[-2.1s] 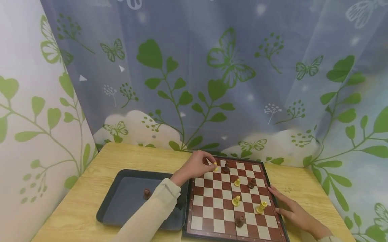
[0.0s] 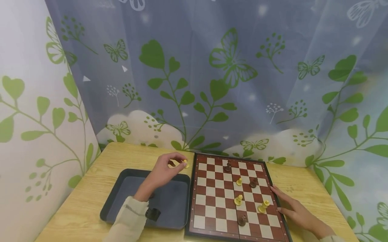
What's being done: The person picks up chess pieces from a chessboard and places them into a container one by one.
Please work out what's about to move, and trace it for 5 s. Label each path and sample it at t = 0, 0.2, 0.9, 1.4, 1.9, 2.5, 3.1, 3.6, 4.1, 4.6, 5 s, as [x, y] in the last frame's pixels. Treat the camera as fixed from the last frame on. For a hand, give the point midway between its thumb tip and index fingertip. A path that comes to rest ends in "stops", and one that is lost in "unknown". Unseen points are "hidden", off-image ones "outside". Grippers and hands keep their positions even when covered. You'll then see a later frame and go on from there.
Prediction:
small yellow chess pawn: [186, 165] [183, 166] [176, 179] [172, 187] [168, 190] [170, 184] stops
left hand: [188, 161] [186, 162] [179, 173] [173, 181] [167, 184] [165, 184] [168, 184] [179, 187] [200, 198] [226, 209] [236, 211]

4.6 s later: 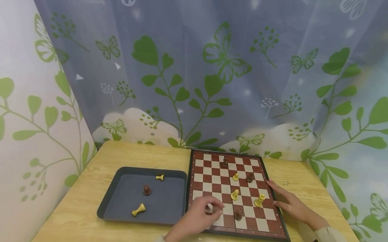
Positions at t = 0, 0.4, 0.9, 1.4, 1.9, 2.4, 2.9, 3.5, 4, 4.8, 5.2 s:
dark brown chess piece: [238, 214] [238, 214] [238, 214] [238, 214] [239, 213] [239, 213] [238, 211] [236, 214] [231, 209] [221, 202] [216, 200]
left hand: [222, 205] [233, 206] [238, 204] [240, 208] [241, 210] [242, 210] [241, 207] [238, 206] [233, 202] [224, 196] [219, 193]

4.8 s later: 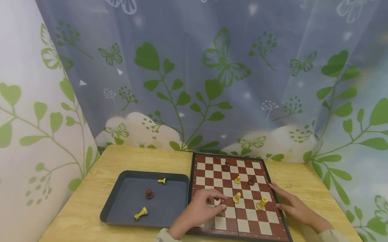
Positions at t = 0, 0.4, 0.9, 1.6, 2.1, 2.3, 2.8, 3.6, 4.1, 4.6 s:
dark brown chess piece: [223, 205] [218, 203] [206, 200] [192, 192] [180, 191] [176, 192] [170, 191] [164, 194] [157, 195] [154, 198]
left hand: [226, 198] [221, 196] [210, 193] [196, 186] [185, 184] [180, 185] [175, 185] [170, 190] [164, 191] [161, 190]

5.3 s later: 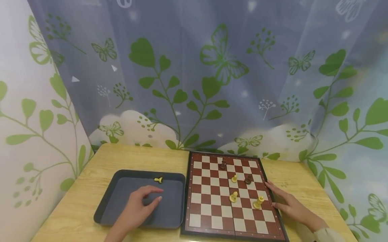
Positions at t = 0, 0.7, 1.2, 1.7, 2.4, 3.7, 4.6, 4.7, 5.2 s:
left hand: [165, 191] [180, 185] [193, 176] [202, 166] [216, 159] [223, 158] [224, 154] [222, 154] [223, 157]

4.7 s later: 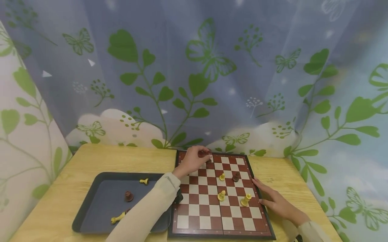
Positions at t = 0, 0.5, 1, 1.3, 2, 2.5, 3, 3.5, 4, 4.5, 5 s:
tall dark brown chess king: [209, 161] [208, 162] [198, 170] [186, 173] [151, 176] [143, 186] [143, 194] [138, 196] [136, 199] [134, 198] [154, 225]
left hand: [210, 153] [211, 156] [202, 166] [191, 167] [157, 169] [151, 178] [151, 185] [145, 186] [143, 191] [142, 188] [144, 187]

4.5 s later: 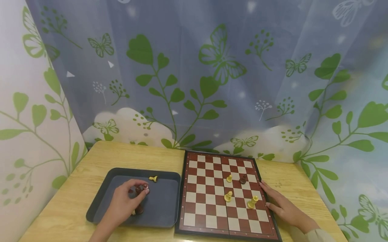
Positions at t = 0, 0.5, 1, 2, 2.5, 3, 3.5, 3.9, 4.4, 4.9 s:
tall dark brown chess king: [145, 190] [164, 217] [164, 217] hidden hidden hidden hidden hidden hidden hidden
left hand: [151, 184] [153, 183] [177, 187] [221, 188] [229, 190] [230, 193] [232, 190] [232, 185] [228, 188] [224, 188]

